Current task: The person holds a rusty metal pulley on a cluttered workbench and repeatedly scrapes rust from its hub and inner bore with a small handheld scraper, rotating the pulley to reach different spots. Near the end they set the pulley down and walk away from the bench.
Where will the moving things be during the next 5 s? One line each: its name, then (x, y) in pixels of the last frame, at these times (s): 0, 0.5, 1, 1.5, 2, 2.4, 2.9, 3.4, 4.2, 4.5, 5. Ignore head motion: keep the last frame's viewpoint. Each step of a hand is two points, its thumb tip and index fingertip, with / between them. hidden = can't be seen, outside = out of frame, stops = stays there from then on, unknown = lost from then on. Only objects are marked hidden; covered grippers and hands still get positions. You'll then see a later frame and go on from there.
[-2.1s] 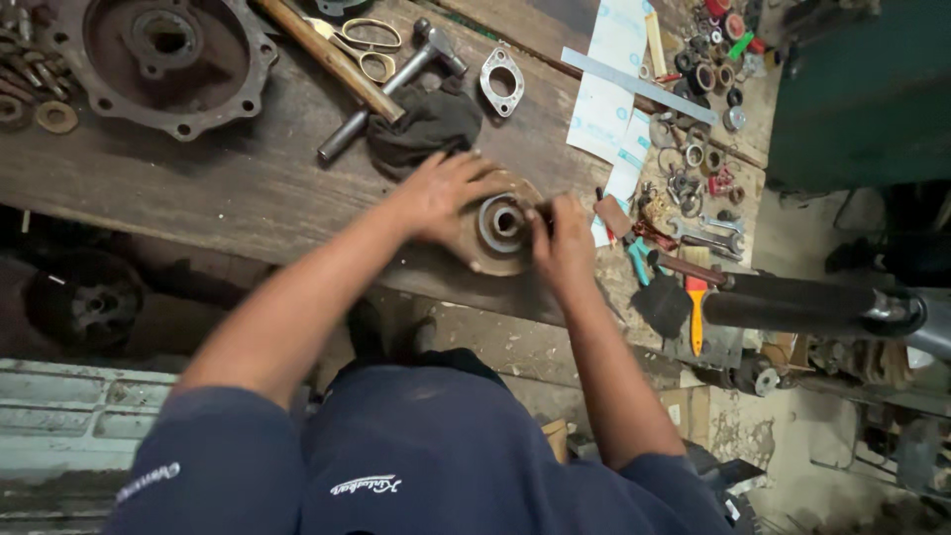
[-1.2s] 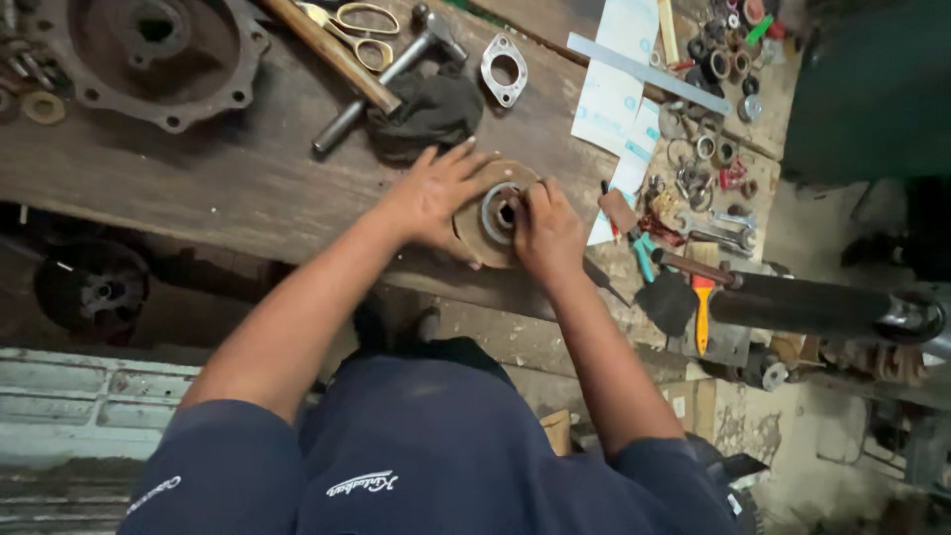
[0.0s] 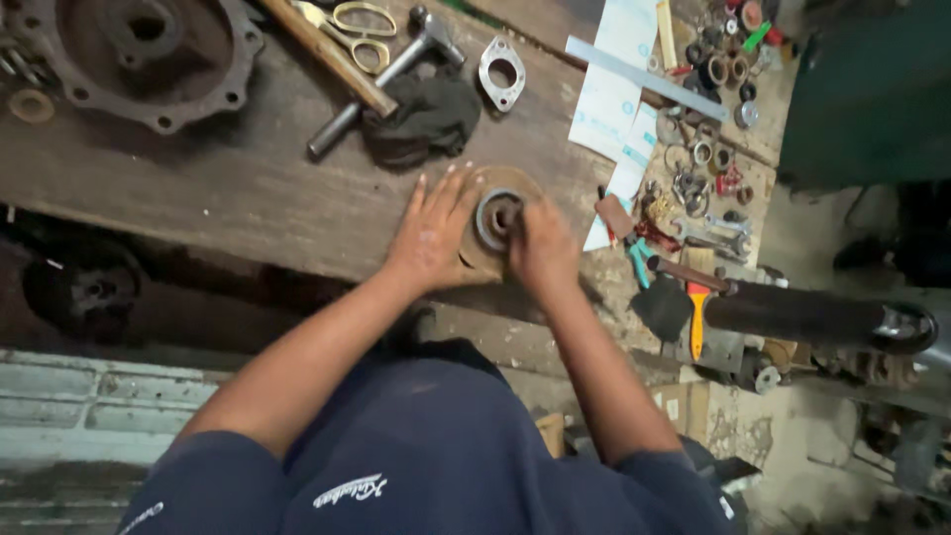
rusty metal pulley: (499, 218) (501, 218) (499, 217) (498, 216) (497, 220) (495, 220) (500, 217) (499, 216) (478, 215) (468, 213) (464, 210)
flat metal file: (562, 270) (560, 271) (563, 268) (565, 269) (569, 230) (565, 265) (569, 263) (567, 261) (596, 239) (612, 248) (612, 248)
steel chisel scraper: hidden hidden hidden hidden hidden hidden hidden hidden (563, 269) (561, 272) (555, 317)
left hand: (501, 278)/(484, 168) (498, 276)/(484, 169) (502, 276)/(486, 166) (499, 276)/(486, 165) (465, 268)/(492, 159) (502, 280)/(474, 167) (484, 277)/(509, 152) (483, 279)/(513, 153) (493, 268)/(439, 176) (443, 278)/(388, 218) (488, 267)/(436, 177)
right hand: (511, 224)/(521, 220) (505, 226)/(516, 225) (510, 214)/(522, 212) (511, 216)/(519, 210) (542, 225)/(552, 221) (502, 229)/(511, 225) (506, 217)/(518, 214) (498, 216)/(511, 211) (572, 220)/(585, 195) (560, 289)/(570, 259) (556, 305)/(535, 295)

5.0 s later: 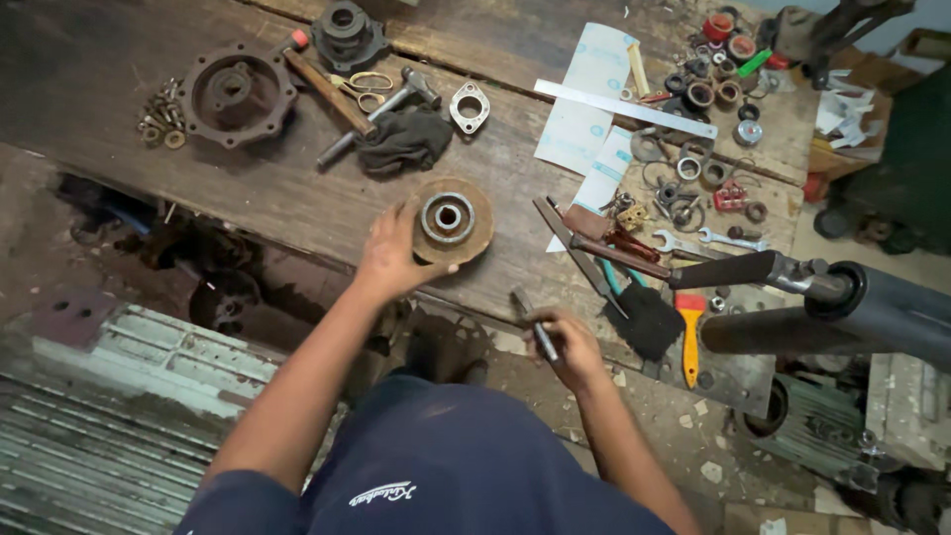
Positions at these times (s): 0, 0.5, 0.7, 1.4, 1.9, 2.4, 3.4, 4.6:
rusty metal pulley: (449, 221) (454, 225) (459, 225) (476, 246) (481, 250) (484, 247) (479, 262) (466, 277)
steel chisel scraper: (535, 328) (531, 324) (539, 270) (517, 252) (498, 265) (501, 272) (485, 311) (472, 327)
left hand: (460, 267)/(415, 187) (471, 276)/(428, 184) (452, 276)/(443, 180) (454, 294)/(456, 203) (458, 296)/(460, 208) (460, 295)/(462, 207) (473, 230)/(461, 219) (441, 256)/(433, 250)
right hand: (540, 319)/(520, 308) (518, 316)/(522, 307) (526, 267)/(527, 256) (518, 247)/(522, 258) (500, 266)/(504, 268) (502, 271)/(506, 272) (471, 326)/(479, 312) (467, 333)/(474, 304)

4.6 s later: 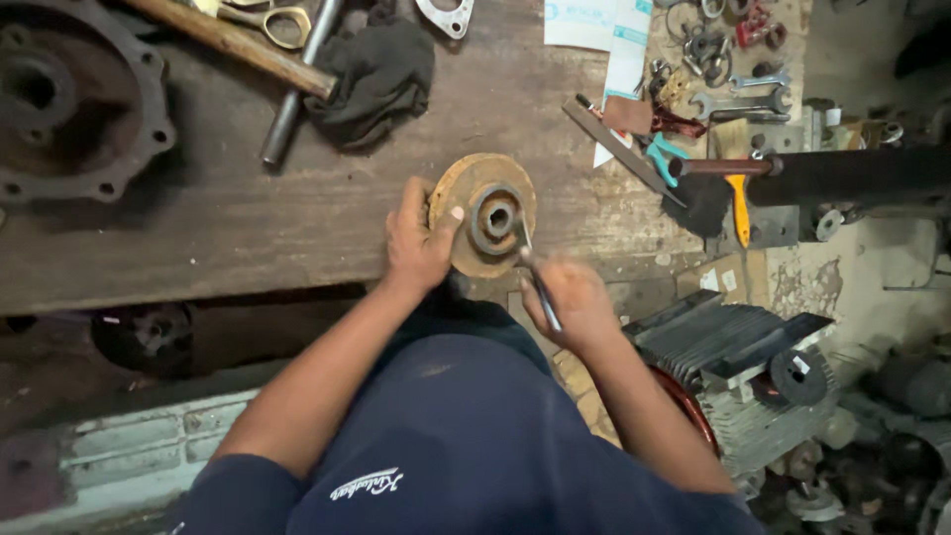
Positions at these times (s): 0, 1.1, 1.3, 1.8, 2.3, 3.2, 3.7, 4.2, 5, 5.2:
rusty metal pulley: (484, 215) (466, 202) (467, 203) (467, 200) (473, 204) (480, 200) stops
steel chisel scraper: (538, 279) (552, 208) (561, 215) (527, 200) (534, 226) (518, 233) (531, 227) (530, 215) (529, 235) (528, 234)
left hand: (457, 207)/(438, 202) (429, 181)/(413, 172) (443, 221)/(415, 157) (469, 247)/(450, 160) (474, 251)/(455, 168) (484, 245)/(460, 166) stops
right hand: (524, 282)/(523, 250) (548, 219)/(558, 199) (555, 225)/(562, 193) (536, 216)/(513, 179) (555, 246)/(516, 200) (526, 260)/(520, 219) (530, 247)/(527, 211) (538, 230)/(526, 194) (531, 259)/(521, 213) (532, 263)/(523, 213)

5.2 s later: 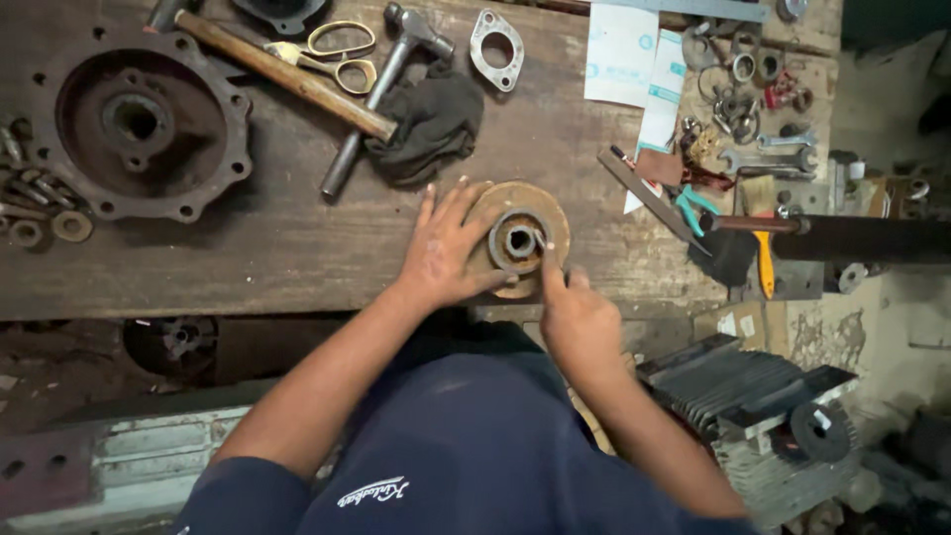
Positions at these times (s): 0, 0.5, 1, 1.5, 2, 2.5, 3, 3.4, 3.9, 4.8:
steel chisel scraper: (556, 273) (549, 251) (557, 250) (557, 238) (560, 247) (556, 250) (552, 249) (570, 256) (567, 268) (563, 258)
left hand: (511, 279)/(500, 205) (507, 276)/(503, 198) (493, 282)/(515, 201) (489, 281)/(520, 202) (491, 284)/(521, 203) (490, 282)/(522, 201) (492, 276)/(524, 197) (520, 302)/(490, 213) (529, 291)/(498, 211) (526, 288)/(492, 210)
right hand: (558, 302)/(553, 254) (555, 278)/(544, 232) (560, 273)/(545, 234) (570, 260)/(541, 225) (572, 273)/(548, 234) (574, 272)/(545, 233) (570, 271)/(543, 230) (577, 275)/(558, 238) (562, 285)/(548, 240) (556, 268)/(547, 233)

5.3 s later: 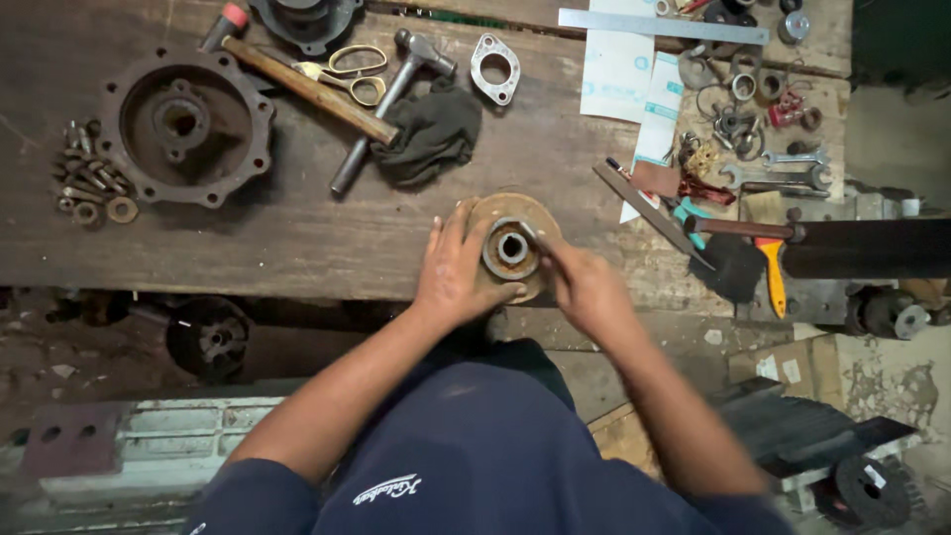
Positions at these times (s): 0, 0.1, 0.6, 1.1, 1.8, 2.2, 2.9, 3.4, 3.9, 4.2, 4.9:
rusty metal pulley: (510, 247) (510, 246) (517, 252) (518, 252) (517, 252) (515, 251) (518, 251) (524, 252) stops
steel chisel scraper: (553, 263) (550, 262) (557, 253) (556, 255) (558, 255) (557, 245) (557, 253) (557, 277) (564, 261) (560, 268) (574, 268)
left hand: (517, 293)/(490, 213) (516, 291)/(489, 211) (512, 292)/(501, 212) (506, 298)/(510, 220) (502, 293)/(507, 217) (500, 291)/(507, 218) (491, 279)/(513, 212) (527, 297)/(513, 218) (523, 298)/(516, 227) stops
right hand: (549, 267)/(537, 241) (544, 273)/(539, 250) (551, 264)/(537, 237) (554, 284)/(537, 245) (559, 279)/(547, 247) (563, 264)/(541, 238) (552, 269)/(540, 243) (557, 291)/(556, 262) (564, 277)/(548, 249) (557, 278)/(558, 263) (574, 274)/(571, 258)

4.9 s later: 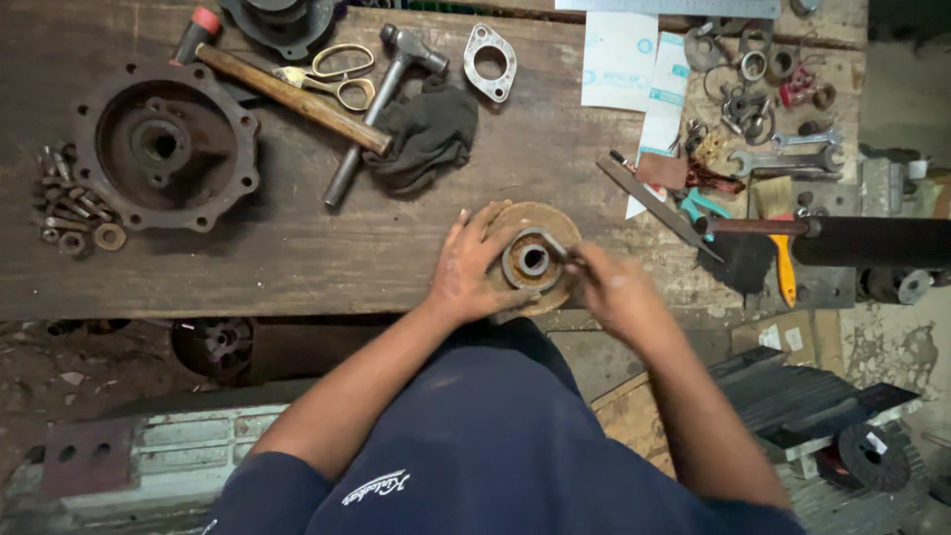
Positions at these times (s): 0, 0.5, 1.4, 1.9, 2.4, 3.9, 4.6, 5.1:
rusty metal pulley: (530, 259) (527, 252) (522, 251) (523, 255) (520, 253) (604, 273) hidden hidden
steel chisel scraper: (580, 269) (564, 254) (564, 240) (576, 231) (578, 240) (666, 256) hidden hidden
left hand: (527, 297)/(521, 225) (526, 288)/(510, 213) (514, 275)/(491, 203) (518, 270)/(491, 192) (517, 271)/(494, 197) (764, 371)/(768, 343) (825, 220)/(785, 204) outside
right hand: (579, 271)/(575, 255) (569, 266)/(562, 238) (571, 253)/(540, 221) (564, 224)/(542, 210) (584, 232)/(541, 211) (846, 339)/(848, 324) (894, 208)/(891, 198) (939, 27)/(930, 28)

